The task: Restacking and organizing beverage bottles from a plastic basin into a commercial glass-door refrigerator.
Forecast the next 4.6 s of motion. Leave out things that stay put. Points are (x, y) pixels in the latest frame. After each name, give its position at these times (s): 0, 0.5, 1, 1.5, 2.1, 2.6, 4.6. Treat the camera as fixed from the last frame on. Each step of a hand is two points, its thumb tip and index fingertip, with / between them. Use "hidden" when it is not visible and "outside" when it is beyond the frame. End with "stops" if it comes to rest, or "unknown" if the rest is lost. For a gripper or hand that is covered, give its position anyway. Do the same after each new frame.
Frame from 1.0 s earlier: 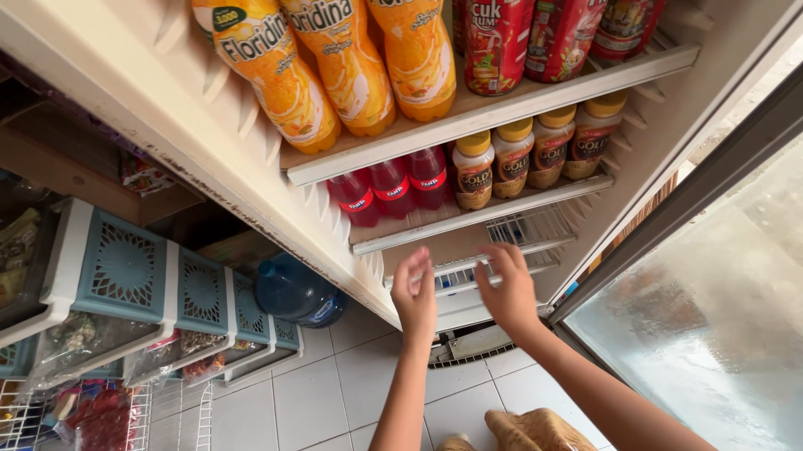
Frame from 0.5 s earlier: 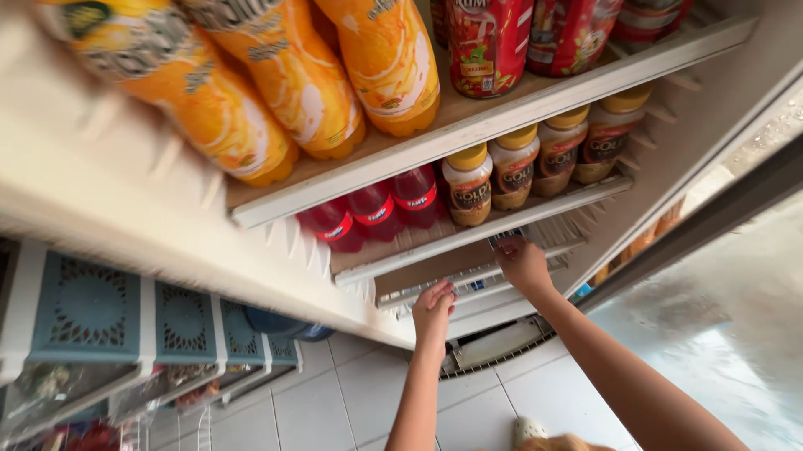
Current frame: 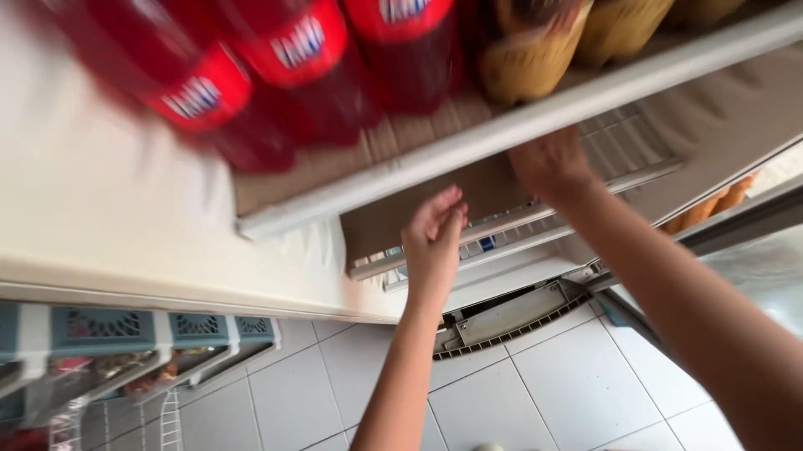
blue Isoplus bottle: hidden (529, 124) (717, 251) outside outside outside hidden
blue Isoplus bottle: hidden hidden (533, 206) outside outside outside hidden
left hand: (458, 210)/(455, 188) (367, 128)/(346, 118) (504, 283)/(497, 284) outside outside outside (481, 186)/(460, 169)
right hand: (510, 133)/(507, 125) (530, 143)/(514, 123) (662, 319)/(701, 288) outside outside outside (667, 264)/(679, 236)

